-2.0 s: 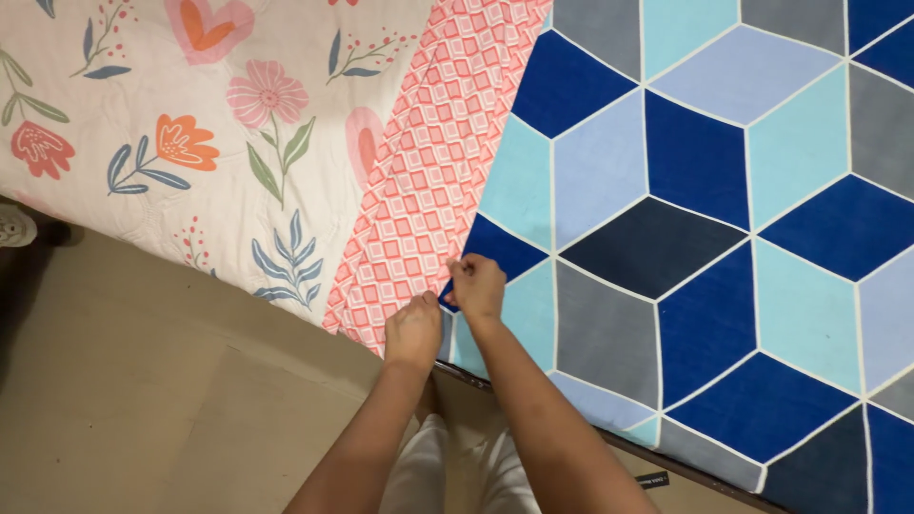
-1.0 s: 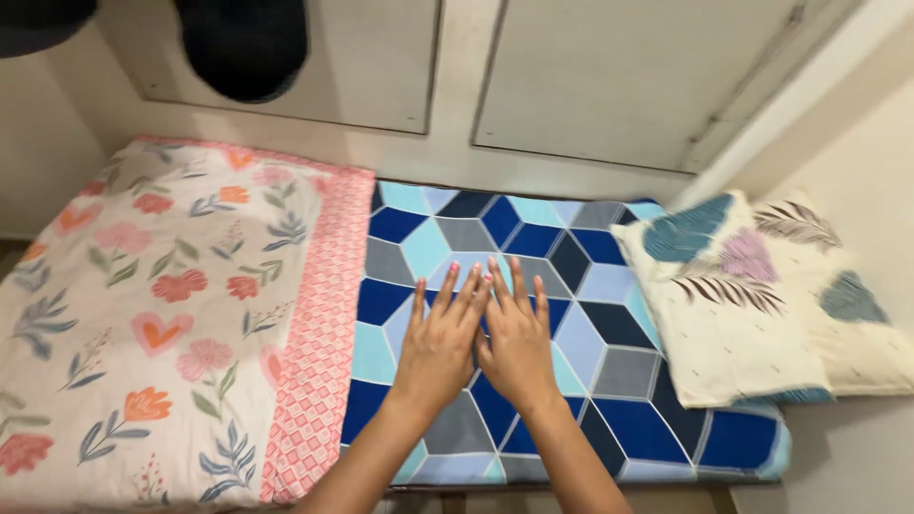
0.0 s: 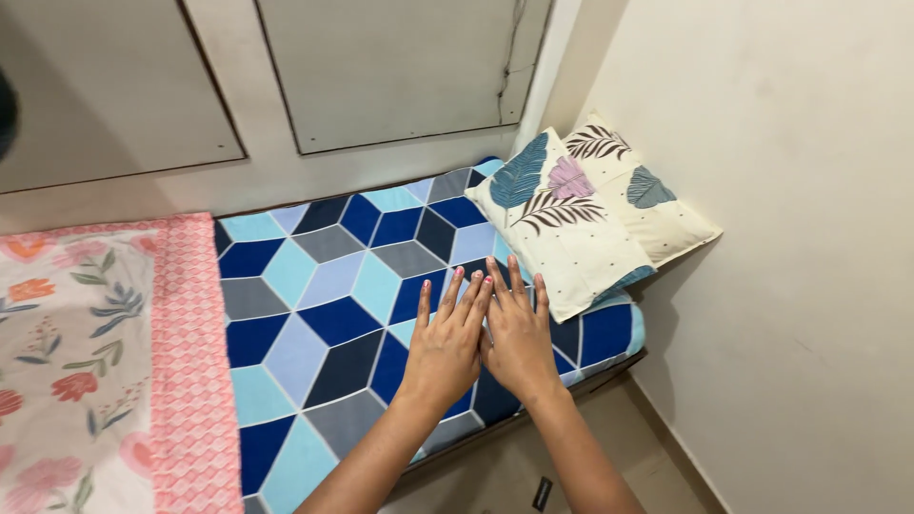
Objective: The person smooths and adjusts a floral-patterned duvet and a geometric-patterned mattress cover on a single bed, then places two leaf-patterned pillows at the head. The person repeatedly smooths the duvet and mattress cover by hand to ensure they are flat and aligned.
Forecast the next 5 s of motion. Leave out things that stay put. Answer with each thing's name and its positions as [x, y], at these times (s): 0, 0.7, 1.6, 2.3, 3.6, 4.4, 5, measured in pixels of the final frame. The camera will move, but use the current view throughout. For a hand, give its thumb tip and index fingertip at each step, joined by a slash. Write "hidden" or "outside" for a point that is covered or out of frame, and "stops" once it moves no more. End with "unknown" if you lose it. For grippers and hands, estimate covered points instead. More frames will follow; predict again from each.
left hand: [472, 334]/[485, 280] [582, 287]/[590, 244] [633, 197]/[635, 160] [642, 156]/[635, 127] [598, 168]/[585, 141] [551, 190]/[535, 162] [547, 232]/[533, 199]
right hand: [480, 326]/[482, 276] [588, 283]/[585, 245] [636, 201]/[642, 165] [658, 153]/[662, 121] [600, 169]/[593, 139] [557, 197]/[550, 163] [552, 247]/[543, 206]

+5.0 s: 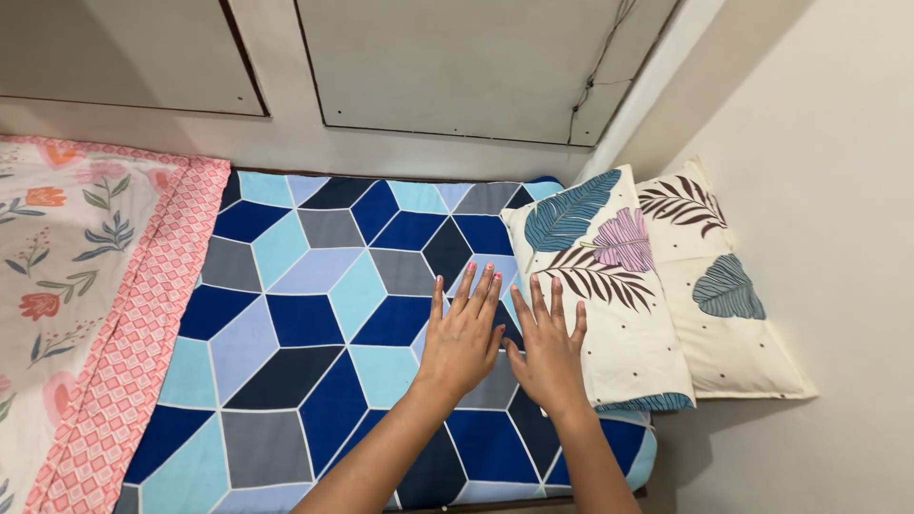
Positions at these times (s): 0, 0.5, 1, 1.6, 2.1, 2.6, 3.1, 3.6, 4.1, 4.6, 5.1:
left hand: [501, 325]/[498, 275] [483, 397]/[480, 340] [385, 435]/[377, 374] [144, 469]/[114, 404] [13, 466]/outside outside outside outside outside outside outside
right hand: [509, 342]/[517, 286] [500, 396]/[508, 337] [405, 429]/[409, 368] [177, 462]/[165, 395] [51, 456]/[26, 386] outside outside outside outside outside outside

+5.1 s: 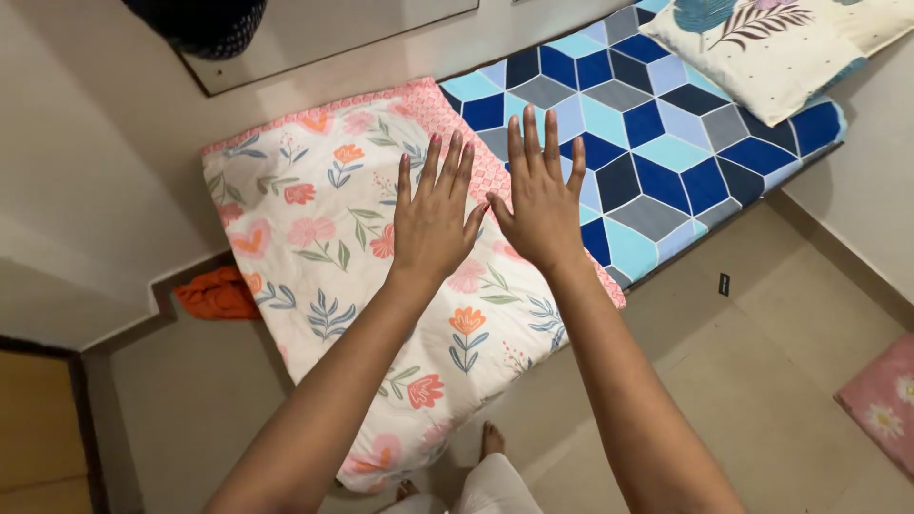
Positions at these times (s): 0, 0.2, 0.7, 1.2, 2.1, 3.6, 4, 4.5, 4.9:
left hand: [483, 205]/[467, 143] [457, 208]/[451, 150] [405, 181]/[391, 126] [203, 142]/[278, 118] [143, 135]/[218, 126] [169, 175]/[167, 135] [177, 189]/[174, 141] [192, 206]/[188, 156] [199, 215]/[192, 163]
right hand: [489, 195]/[519, 120] [470, 196]/[497, 130] [429, 177]/[462, 126] [419, 186]/[394, 149] [218, 185]/[280, 168] [165, 172]/[167, 143] [175, 184]/[184, 157] [190, 205]/[203, 176] [201, 216]/[210, 182]

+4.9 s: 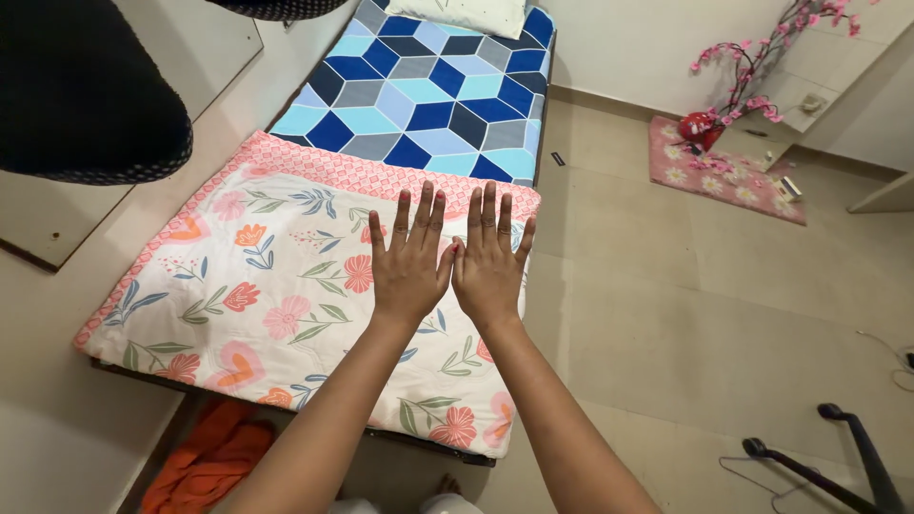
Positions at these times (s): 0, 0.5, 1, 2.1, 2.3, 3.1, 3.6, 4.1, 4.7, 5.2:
left hand: [452, 240]/[437, 191] [461, 236]/[451, 186] [473, 237]/[469, 188] [508, 343]/[517, 290] [502, 373]/[515, 322] [474, 403]/[484, 361] [473, 390]/[480, 351] [484, 353]/[487, 318] [554, 272]/[553, 241] [561, 255]/[555, 230]
right hand: [458, 239]/[478, 190] [464, 231]/[496, 184] [476, 235]/[511, 192] [499, 341]/[531, 305] [499, 391]/[538, 361] [509, 442]/[543, 427] [519, 434]/[550, 420] [523, 378]/[548, 363] [571, 291]/[588, 272] [574, 264]/[588, 241]

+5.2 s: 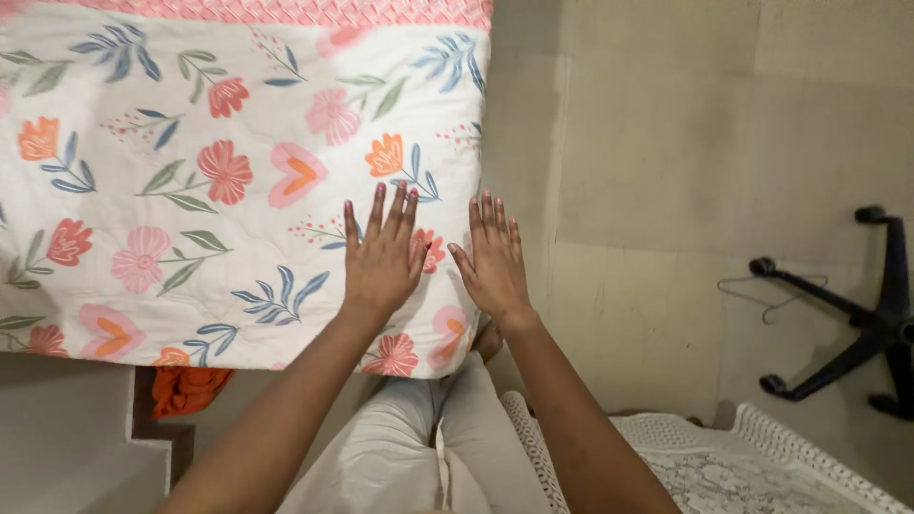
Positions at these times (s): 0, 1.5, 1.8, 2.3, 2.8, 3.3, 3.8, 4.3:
left hand: [421, 236]/[409, 189] outside outside outside outside outside outside outside
right hand: [449, 245]/[475, 197] outside outside outside outside outside outside outside

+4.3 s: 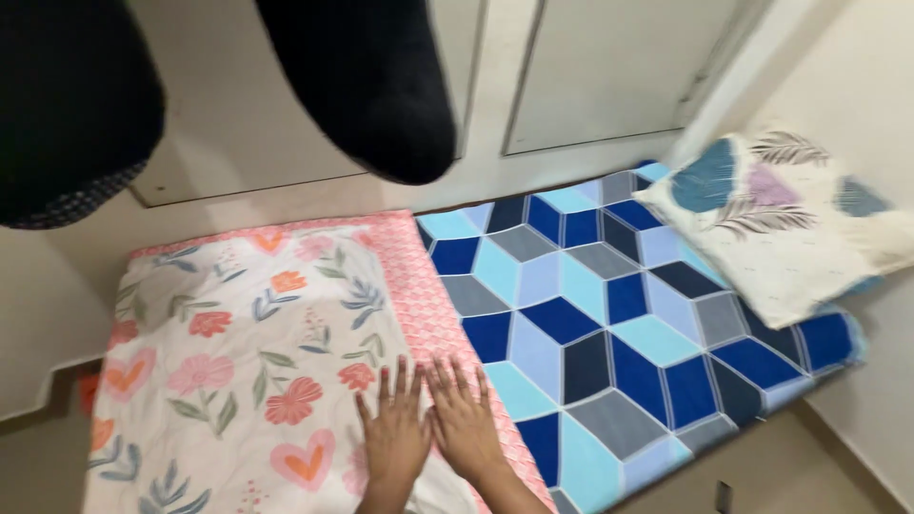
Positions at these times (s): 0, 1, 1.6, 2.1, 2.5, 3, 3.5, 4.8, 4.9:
floral duvet with pink border: [291, 400] [313, 427] [340, 451] [358, 441] [364, 426] [359, 410] [363, 413] [344, 441] [346, 441]
left hand: [428, 413]/[416, 367] [444, 322]/[432, 299] [446, 310]/[427, 288] [444, 308]/[422, 286] [444, 308]/[421, 286] [441, 307]/[418, 286] [441, 308]/[421, 288] [527, 438]/[500, 409] [553, 458]/[521, 428]
right hand: [432, 409]/[431, 365] [446, 313]/[452, 315] [442, 292]/[453, 297] [422, 265]/[431, 267] [405, 235]/[410, 236] [408, 225]/[414, 215] [392, 249]/[404, 228] [518, 411]/[527, 420] [528, 414]/[535, 427]

